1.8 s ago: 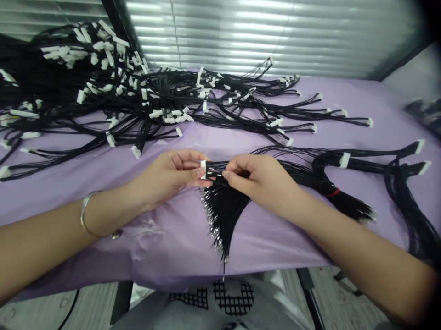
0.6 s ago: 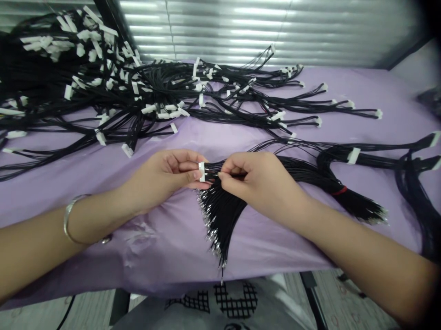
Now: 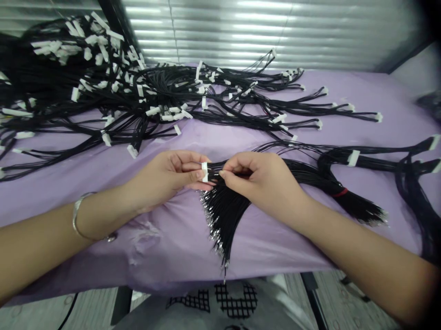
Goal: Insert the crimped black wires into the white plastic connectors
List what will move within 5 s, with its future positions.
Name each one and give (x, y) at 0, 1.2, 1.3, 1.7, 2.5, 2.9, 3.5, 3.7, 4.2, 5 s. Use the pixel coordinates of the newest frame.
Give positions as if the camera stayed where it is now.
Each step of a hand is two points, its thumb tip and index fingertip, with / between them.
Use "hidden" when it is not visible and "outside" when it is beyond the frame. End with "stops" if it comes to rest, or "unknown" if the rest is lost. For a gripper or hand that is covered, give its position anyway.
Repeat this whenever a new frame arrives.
crimped black wire: hidden hidden hidden hidden hidden hidden (224, 198) (220, 196) (219, 176) (221, 173)
left hand: (210, 176)/(213, 166) (213, 180)/(216, 171) (212, 182)/(215, 171) (213, 183)/(214, 172) (209, 173)/(216, 167) (212, 175)/(216, 168) (208, 168)/(211, 160) (208, 167)/(210, 160) (209, 170)/(210, 163) (209, 174)/(214, 166)
right hand: (226, 175)/(224, 182) (224, 176)/(223, 185) (224, 177)/(223, 185) (220, 177)/(220, 187) (227, 169)/(215, 163) (224, 170)/(225, 159) (227, 201)/(227, 203) (225, 194)/(226, 200) (227, 178)/(229, 186) (230, 177)/(230, 183)

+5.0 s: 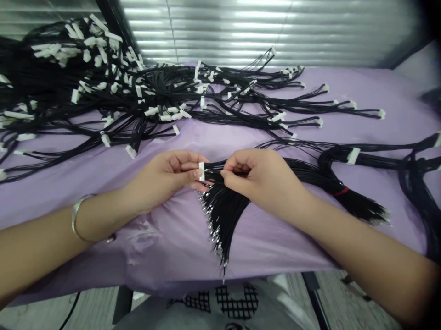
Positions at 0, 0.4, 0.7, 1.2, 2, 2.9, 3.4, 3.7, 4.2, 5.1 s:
crimped black wire: hidden hidden hidden hidden hidden (219, 185) (216, 174) stops
right hand: (228, 176)/(228, 183) (224, 177)/(225, 184) (221, 176)/(222, 184) (216, 176)/(217, 185) (220, 170)/(219, 174) (225, 187)/(225, 191) (223, 173)/(225, 180) (222, 173)/(224, 178) (224, 177)/(217, 175) (221, 181)/(220, 184)

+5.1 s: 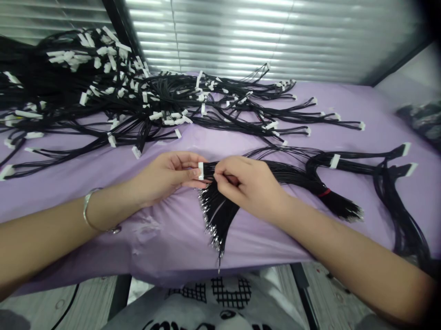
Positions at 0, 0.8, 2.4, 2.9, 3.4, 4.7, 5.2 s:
white plastic connector with black wires: (201, 171) (201, 171) (213, 171) (292, 142) hidden (325, 118) (325, 118)
right hand: (219, 181)/(218, 183) (219, 173)/(220, 177) (327, 136)/(313, 140) outside/(420, 120) unknown

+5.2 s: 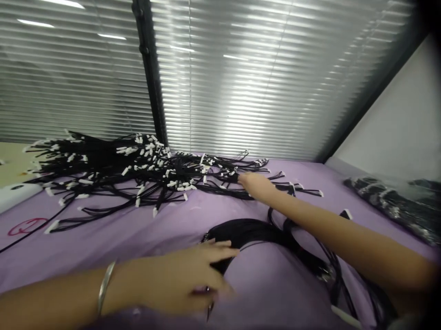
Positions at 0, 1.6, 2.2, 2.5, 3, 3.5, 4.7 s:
white plastic connector with black wires: hidden hidden (194, 215) (196, 216) (199, 220) (199, 220) (201, 223)
crimped black wire: hidden hidden hidden hidden (215, 244) (209, 220) (212, 224)
left hand: (215, 299)/(242, 306) (199, 217)/(208, 217) (195, 209)/(198, 212) (199, 216)/(200, 218) (205, 221)/(204, 221) stops
right hand: (239, 184)/(242, 184) (268, 193)/(259, 195) (239, 191)/(230, 192) (220, 235)/(220, 240) (217, 244)/(218, 246) (210, 221)/(210, 226) (217, 225)/(216, 234)

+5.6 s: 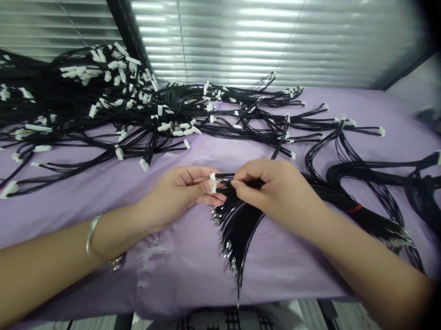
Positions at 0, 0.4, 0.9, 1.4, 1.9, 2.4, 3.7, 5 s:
right hand: (237, 185)/(237, 194) (236, 187)/(239, 198) (238, 192)/(242, 202) (243, 192)/(242, 202) (236, 191)/(241, 201) (236, 191)/(238, 200) (234, 188)/(233, 195) (234, 185)/(231, 188)

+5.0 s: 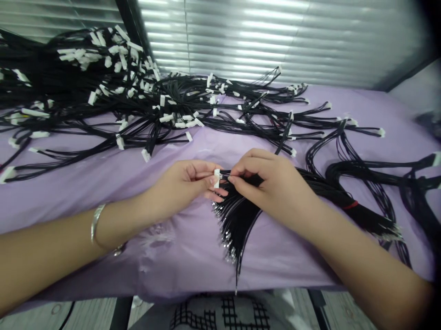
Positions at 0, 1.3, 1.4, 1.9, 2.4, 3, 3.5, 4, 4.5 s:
right hand: (236, 178)/(233, 181) (239, 176)/(242, 171) (239, 176)/(244, 171) (233, 176)/(237, 177) (243, 173)/(237, 182) (236, 173)/(232, 175) (231, 175)/(231, 178) (230, 175)/(231, 184) (228, 175)/(226, 182)

